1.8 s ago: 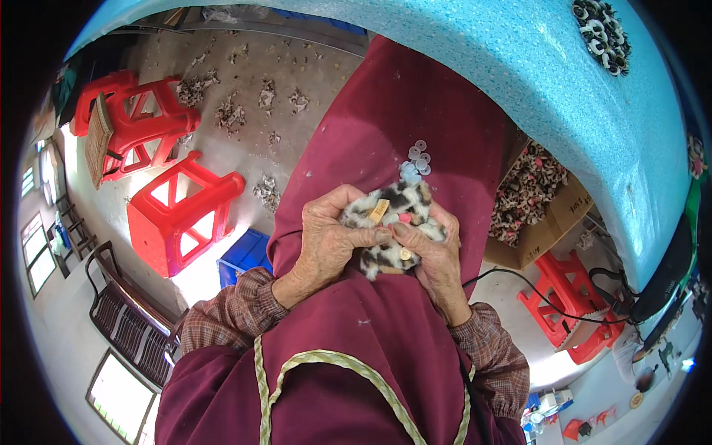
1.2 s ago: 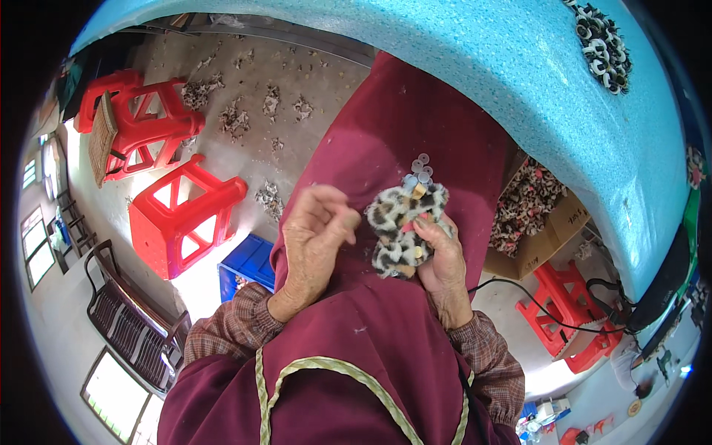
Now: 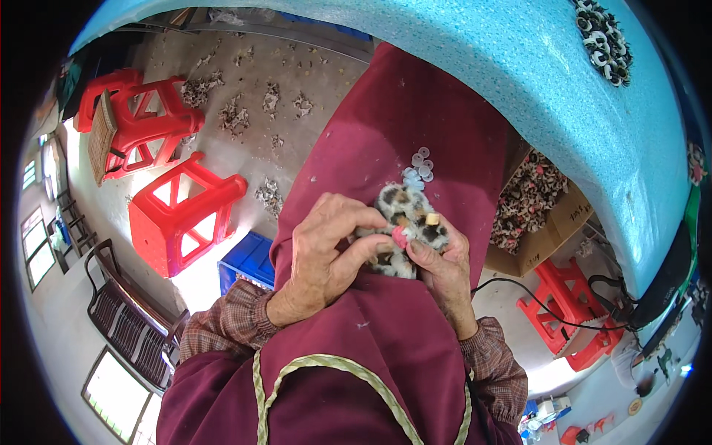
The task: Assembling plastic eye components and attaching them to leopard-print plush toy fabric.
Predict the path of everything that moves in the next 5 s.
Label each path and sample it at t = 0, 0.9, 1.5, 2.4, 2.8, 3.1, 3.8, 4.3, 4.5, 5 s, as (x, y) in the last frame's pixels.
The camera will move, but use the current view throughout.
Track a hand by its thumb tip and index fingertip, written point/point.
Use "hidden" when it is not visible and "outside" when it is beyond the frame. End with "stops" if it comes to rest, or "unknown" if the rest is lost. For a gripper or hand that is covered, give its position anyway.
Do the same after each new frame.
leopard-print plush toy fabric: (403, 228) (402, 232) (401, 226) (403, 215) (384, 218) (388, 224) (393, 236) (391, 248) (401, 250) (383, 217)
left hand: (384, 240)/(375, 226) (390, 242)/(376, 244) (393, 239)/(382, 236) (403, 250)/(405, 218) (374, 199)/(385, 194) (376, 198)/(392, 202) (380, 207)/(403, 218) (401, 238)/(405, 230) (391, 225)/(401, 221) (377, 192)/(385, 189)
right hand: (411, 238)/(405, 215) (401, 230)/(407, 219) (400, 223)/(412, 208) (424, 215)/(418, 211) (447, 217)/(437, 211) (416, 214)/(409, 209) (424, 216)/(417, 223) (420, 219)/(424, 226) (459, 234)/(462, 215) (605, 81)/(609, 63)

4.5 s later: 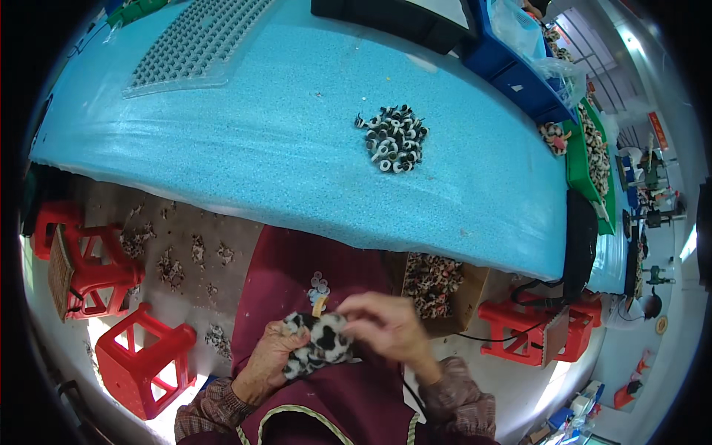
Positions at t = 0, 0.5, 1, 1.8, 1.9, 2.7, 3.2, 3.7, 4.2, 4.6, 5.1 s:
leopard-print plush toy fabric: (318, 342) (303, 326) (302, 327) (315, 318) (316, 319) (320, 334) (321, 349) (306, 369) (329, 382) (324, 379) (320, 373)
black and white plastic eye: hidden (411, 150) (446, 157) (330, 318) (331, 319) hidden hidden hidden hidden hidden hidden
left hand: (307, 328)/(314, 324) (292, 309)/(298, 306) (292, 308)/(300, 301) (314, 302)/(317, 304) (317, 305)/(319, 306) (341, 343)/(331, 327) (324, 351)/(319, 332) (314, 368)/(303, 354) (305, 381)/(327, 368) (311, 385)/(321, 371) (308, 382)/(317, 365)
right hand: (348, 317)/(346, 304) (417, 158)/(415, 143) (449, 157)/(445, 147) (337, 321)/(337, 313) (338, 321)/(337, 312) (341, 331)/(338, 325) (330, 344)/(328, 329) (331, 377)/(330, 374) (343, 323)/(343, 320) (330, 298)/(328, 290) (313, 349)/(305, 342)

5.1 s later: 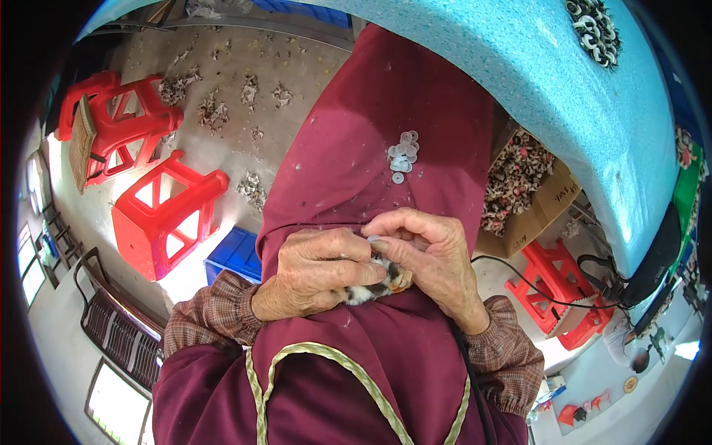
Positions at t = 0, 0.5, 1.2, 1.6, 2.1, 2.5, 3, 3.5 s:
leopard-print plush toy fabric: (378, 280) (373, 277) (373, 257) (373, 261) (376, 258) (372, 246) (369, 247) (360, 247)
left hand: (357, 288)/(379, 271) (353, 261)/(369, 259) (363, 248)/(377, 224) (371, 267)/(375, 236) (376, 260)/(375, 228) (376, 251)/(376, 222) (368, 253)/(361, 222) (359, 247)/(358, 219)
right hand: (377, 242)/(370, 230) (386, 249)/(373, 238) (387, 266)/(394, 234) (380, 267)/(392, 242) (384, 253)/(393, 241) (383, 240)/(379, 228) (381, 249)/(372, 228) (366, 243)/(365, 228)

